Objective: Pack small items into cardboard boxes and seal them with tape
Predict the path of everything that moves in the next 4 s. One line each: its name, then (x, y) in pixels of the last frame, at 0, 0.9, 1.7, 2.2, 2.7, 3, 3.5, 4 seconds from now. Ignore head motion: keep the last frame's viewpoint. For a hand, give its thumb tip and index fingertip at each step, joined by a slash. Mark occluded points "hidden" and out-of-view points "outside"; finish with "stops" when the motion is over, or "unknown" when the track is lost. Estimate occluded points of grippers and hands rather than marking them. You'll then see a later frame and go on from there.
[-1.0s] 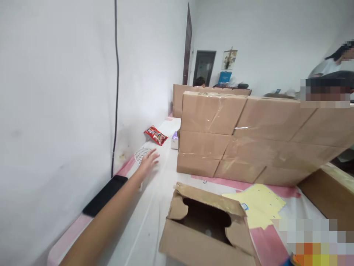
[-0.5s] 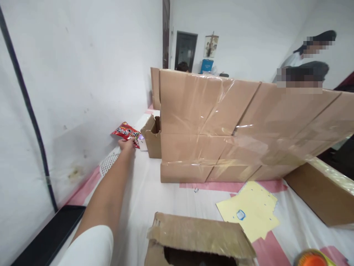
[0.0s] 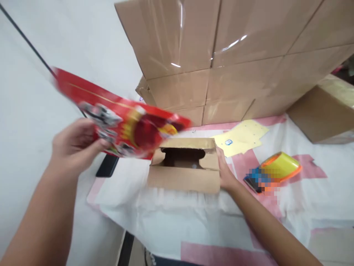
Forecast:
red snack packet: (122, 122) (180, 146) (188, 158) (192, 152) (200, 160) (191, 159) (176, 160) (176, 160)
small cardboard box: (184, 167) (174, 147) (176, 172) (172, 167) (173, 167) (174, 156) (169, 159) (169, 154)
left hand: (98, 131)/(84, 115) (147, 165)/(153, 157) (185, 169)/(170, 147) (166, 163)/(170, 148) (196, 150)/(198, 148) (184, 155)/(187, 157) (152, 174)/(143, 159) (157, 159)/(152, 153)
right hand: (204, 183)/(213, 151) (205, 185)/(219, 151) (214, 178)/(216, 179) (233, 172)/(241, 174) (233, 172)/(238, 173) (231, 169)/(235, 170) (233, 175)/(243, 157) (213, 177)/(212, 163)

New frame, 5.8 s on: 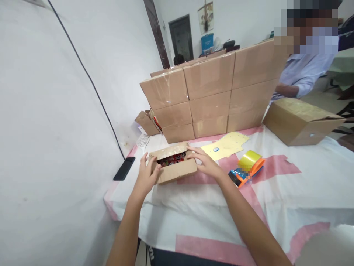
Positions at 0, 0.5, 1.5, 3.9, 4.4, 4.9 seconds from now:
orange tape dispenser with yellow roll: (247, 168) (247, 168) (247, 168) (235, 172) (223, 170) (219, 169)
left hand: (159, 165)/(158, 158) (145, 164)/(150, 160) (175, 170)/(173, 158) (231, 198)/(231, 201) (224, 201)/(223, 188) (219, 198)/(219, 189)
right hand: (195, 164)/(186, 160) (190, 165)/(196, 171) unknown

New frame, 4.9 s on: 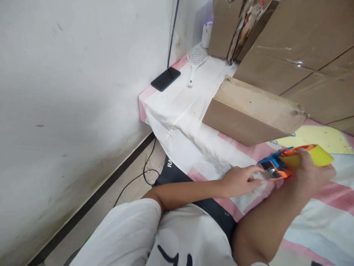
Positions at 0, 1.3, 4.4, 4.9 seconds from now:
orange tape dispenser with yellow roll: (293, 161) hidden (305, 177) hidden
strip of clear tape: hidden (265, 180) (279, 200) (276, 200)
left hand: (265, 183)/(266, 174) (272, 187)/(267, 179) (295, 198)/(279, 198) (293, 199)/(278, 199)

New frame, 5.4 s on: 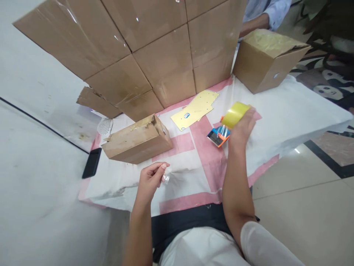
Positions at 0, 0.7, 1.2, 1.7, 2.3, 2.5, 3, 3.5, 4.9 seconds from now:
strip of clear tape: (166, 177) (159, 159) (136, 129) (127, 138) (131, 135) (130, 137) stops
small blue and white sticker: hidden (172, 130) hidden hidden hidden hidden hidden hidden (179, 126)
left hand: (165, 164)/(169, 167) (155, 162)/(161, 161) (137, 165)/(134, 156) (137, 158)/(130, 148) (138, 156)/(130, 145) (134, 156)/(129, 145) (133, 162)/(132, 151) (140, 173)/(139, 167) (135, 171)/(134, 167)

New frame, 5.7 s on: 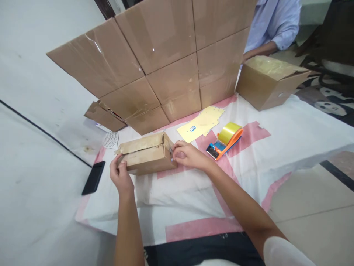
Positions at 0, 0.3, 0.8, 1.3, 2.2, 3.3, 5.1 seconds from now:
small cardboard box: (147, 154) (146, 153) (145, 153) (144, 153) (138, 155) (143, 155) hidden
small blue and white sticker: (173, 150) (171, 151) (170, 149) (173, 145) (189, 130) hidden hidden
left hand: (123, 162)/(121, 155) (124, 161)/(121, 154) (124, 162)/(121, 155) (123, 161)/(121, 155) (123, 163)/(123, 157) (123, 162)/(124, 156) (145, 170)/(146, 166)
right hand: (174, 157)/(173, 159) (173, 154)/(171, 157) (173, 151)/(169, 153) (177, 145)/(175, 147) (194, 129)/(192, 131) (174, 157)/(170, 147) unknown

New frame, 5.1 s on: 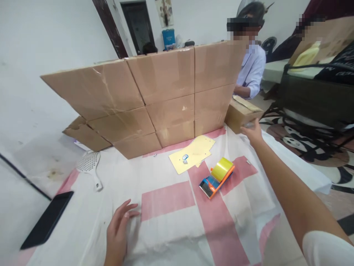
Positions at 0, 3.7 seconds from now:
left hand: (127, 211)/(129, 202) outside

